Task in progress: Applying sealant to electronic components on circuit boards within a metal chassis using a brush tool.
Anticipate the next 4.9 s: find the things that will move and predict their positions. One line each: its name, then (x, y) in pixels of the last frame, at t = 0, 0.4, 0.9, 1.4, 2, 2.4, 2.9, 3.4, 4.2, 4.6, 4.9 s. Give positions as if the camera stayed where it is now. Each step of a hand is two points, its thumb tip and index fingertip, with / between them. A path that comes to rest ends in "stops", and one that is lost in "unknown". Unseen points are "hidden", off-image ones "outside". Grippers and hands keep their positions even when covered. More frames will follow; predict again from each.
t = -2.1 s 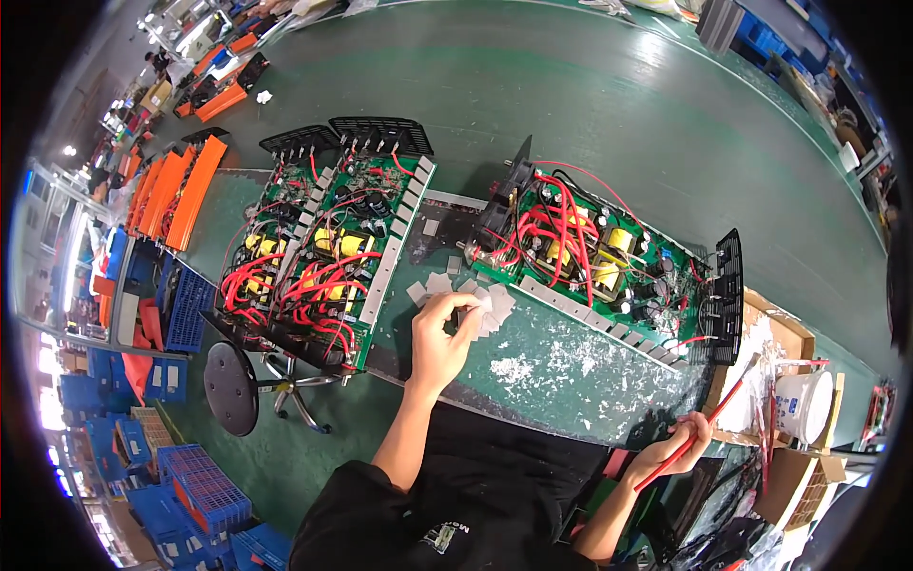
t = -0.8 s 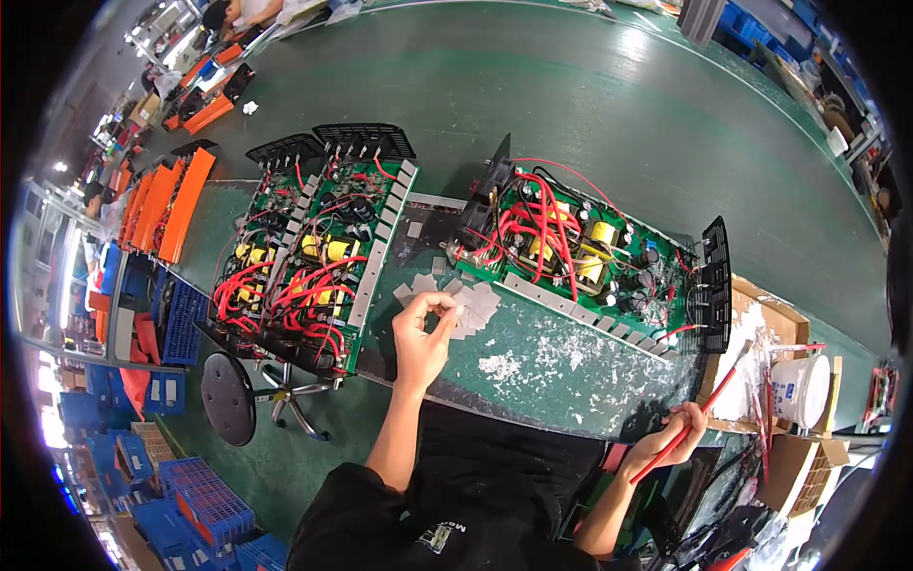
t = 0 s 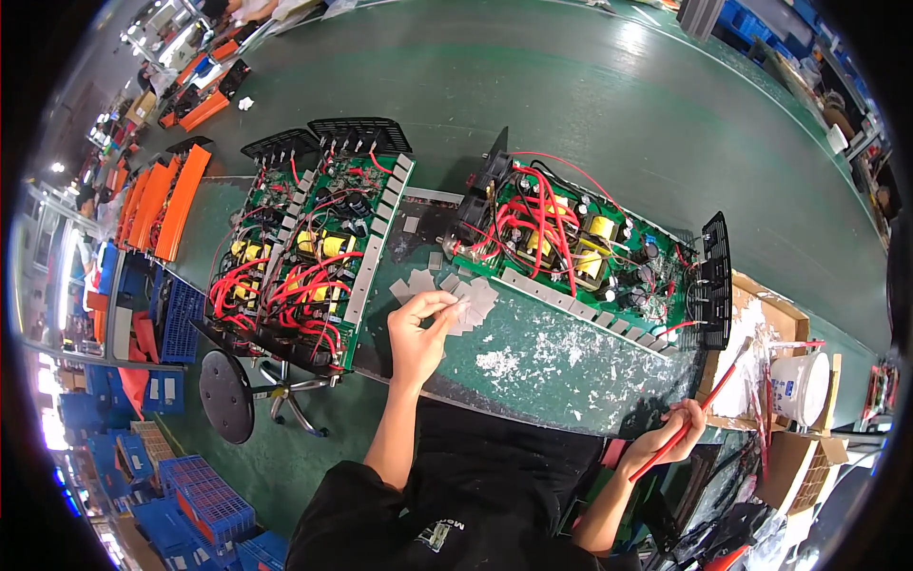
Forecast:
left hand: (457, 308)/(453, 300) (451, 302)/(453, 297) (454, 303)/(456, 301) (456, 305)/(458, 303) (456, 307)/(457, 308) (446, 317)/(450, 320) (464, 321)/(471, 301) (466, 318)/(473, 296) (464, 310)/(465, 301) (458, 306)/(460, 298) (454, 304)/(453, 297)

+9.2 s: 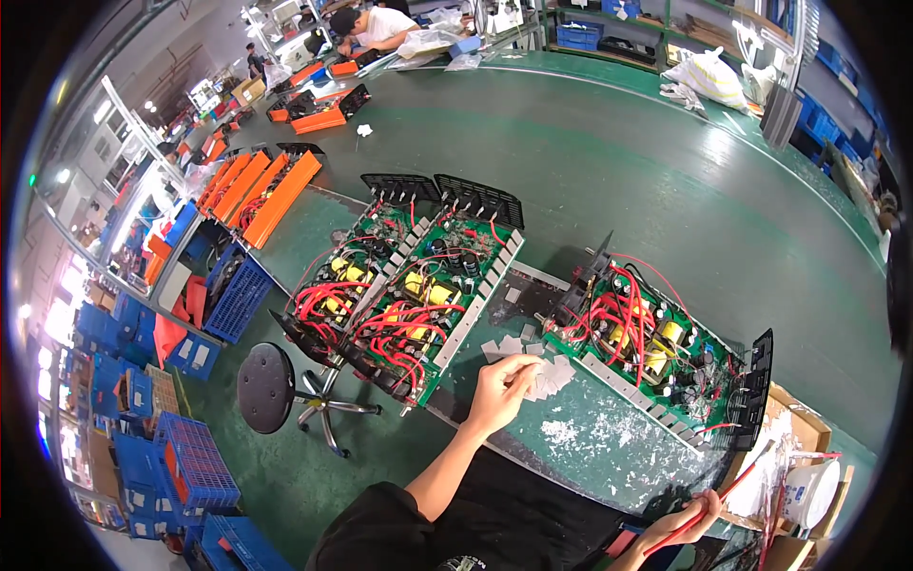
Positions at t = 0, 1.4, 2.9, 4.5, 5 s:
left hand: (536, 368)/(543, 364) (535, 369)/(540, 367) (530, 372)/(529, 364) stops

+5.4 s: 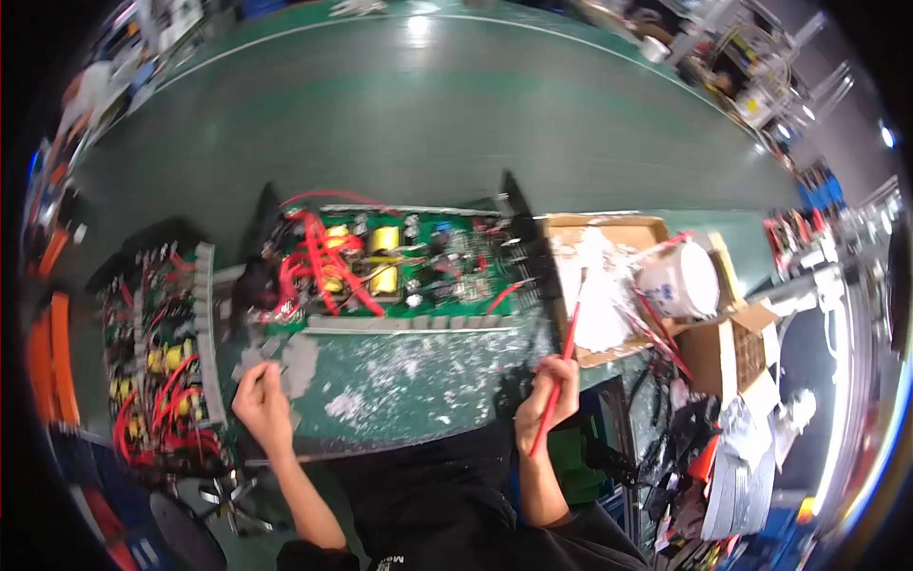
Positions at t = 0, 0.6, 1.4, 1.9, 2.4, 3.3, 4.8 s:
red-handled brush: (564, 363) (542, 359) (532, 358) (565, 344) hidden hidden (562, 328)
left hand: (269, 368)/(274, 370) (252, 368)/(260, 371) (255, 380)/(256, 374) (293, 374)/(286, 357) (289, 367)/(290, 358) stops
right hand: (550, 370)/(546, 364) (529, 370)/(528, 361) (524, 365)/(523, 361) (550, 360)/(549, 345) unknown

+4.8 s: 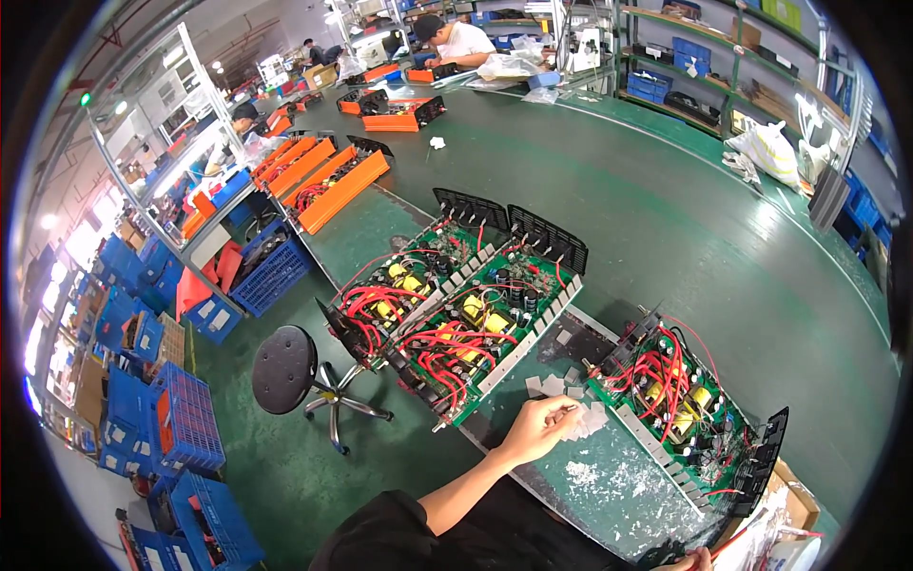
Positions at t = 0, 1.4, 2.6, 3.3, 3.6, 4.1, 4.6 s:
red-handled brush: (728, 542) (717, 552) hidden hidden hidden (698, 553) (696, 555)
left hand: (577, 414)/(579, 414) (572, 409)/(578, 402) (582, 412)/(587, 408) (585, 414)/(589, 411) (583, 417)/(584, 417) (555, 402)/(556, 401) (553, 400)/(553, 398)
right hand: (704, 555)/(706, 548) (704, 555)/(709, 547) (698, 549)/(704, 539) (697, 553)/(704, 543) (694, 559)/(702, 549) (688, 552)/(689, 547) (685, 555)/(688, 549)

